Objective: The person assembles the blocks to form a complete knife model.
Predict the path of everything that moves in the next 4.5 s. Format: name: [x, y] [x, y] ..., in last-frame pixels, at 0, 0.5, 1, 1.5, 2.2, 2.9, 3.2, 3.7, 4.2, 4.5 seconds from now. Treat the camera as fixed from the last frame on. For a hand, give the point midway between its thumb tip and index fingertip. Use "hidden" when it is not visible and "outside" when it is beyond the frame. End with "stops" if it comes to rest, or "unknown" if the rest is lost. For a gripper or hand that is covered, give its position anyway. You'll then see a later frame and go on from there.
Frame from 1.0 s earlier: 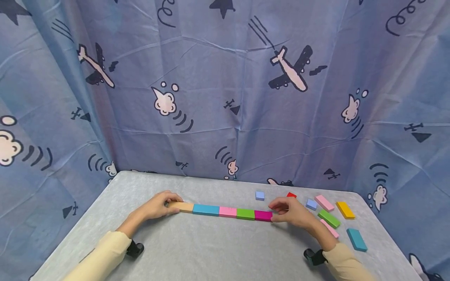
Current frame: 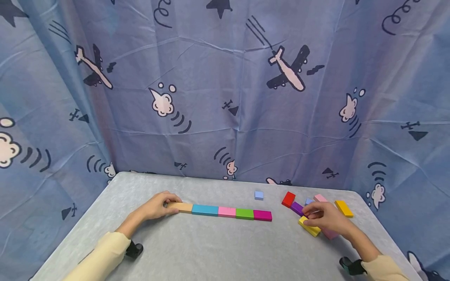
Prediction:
light yellow block: [309, 226] [309, 226] [308, 226] [304, 222] [286, 216] [258, 212] [243, 216] [229, 218] [226, 220] [225, 220]
right hand: [310, 218] [311, 221] [310, 222] [306, 219] [287, 212] [261, 210] [245, 215] [231, 217] [229, 219] [228, 219]

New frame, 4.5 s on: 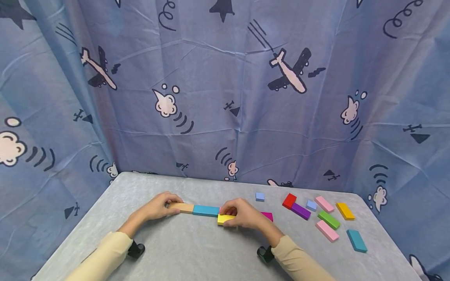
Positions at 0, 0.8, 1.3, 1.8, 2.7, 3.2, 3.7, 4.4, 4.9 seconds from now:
light pink block: [328, 231] [328, 231] [328, 231] [328, 231] [328, 231] [326, 230] [326, 229] [321, 225] [300, 216]
right hand: [229, 219] [229, 219] [241, 214] [268, 210] [325, 218] [333, 226] [330, 229] [324, 223] [302, 214]

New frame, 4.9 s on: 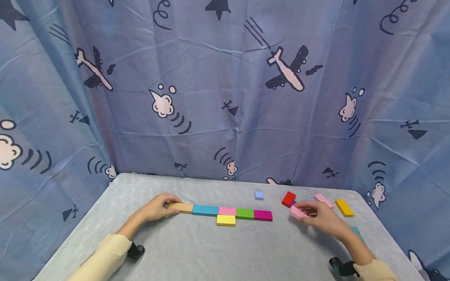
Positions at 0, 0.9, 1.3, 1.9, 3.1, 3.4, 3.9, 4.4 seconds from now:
light pink block: [300, 215] [260, 209] [238, 209] [213, 214] [208, 217] stops
right hand: [302, 212] [264, 207] [241, 208] [218, 215] [213, 217] [214, 217] [216, 214] [240, 209]

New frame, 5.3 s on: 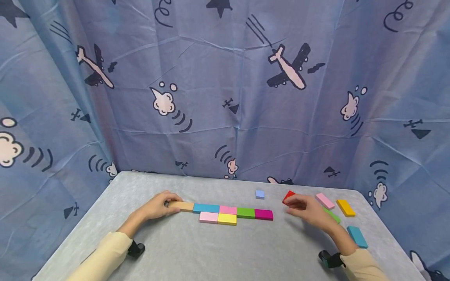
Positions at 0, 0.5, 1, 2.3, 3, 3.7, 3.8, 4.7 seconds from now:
purple block: [301, 207] [300, 207] [300, 208] [245, 217] [213, 224] [208, 224] stops
right hand: [292, 206] [303, 204] [304, 208] [249, 217] [217, 224] [212, 225] [212, 225] [217, 223]

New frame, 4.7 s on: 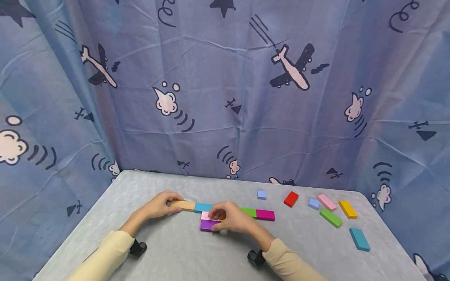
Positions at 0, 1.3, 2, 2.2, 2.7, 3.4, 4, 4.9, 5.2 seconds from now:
red block: [291, 199] [291, 199] [291, 199] [291, 199] [292, 198] [291, 199] [287, 206] [272, 212] [265, 218]
right hand: [218, 223] [230, 217] [285, 197] [291, 195] [292, 195] [293, 197] [289, 204] [273, 212] [266, 219]

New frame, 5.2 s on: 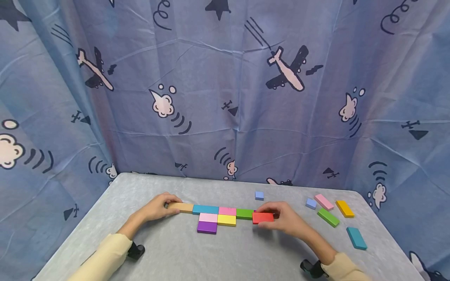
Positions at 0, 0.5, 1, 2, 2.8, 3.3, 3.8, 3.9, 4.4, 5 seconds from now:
red block: [263, 218] [243, 222] [230, 225] [227, 227] stops
right hand: [264, 219] [245, 221] [233, 224] [231, 226] [231, 227] [255, 223] [304, 224] [313, 225] [347, 224] [356, 235]

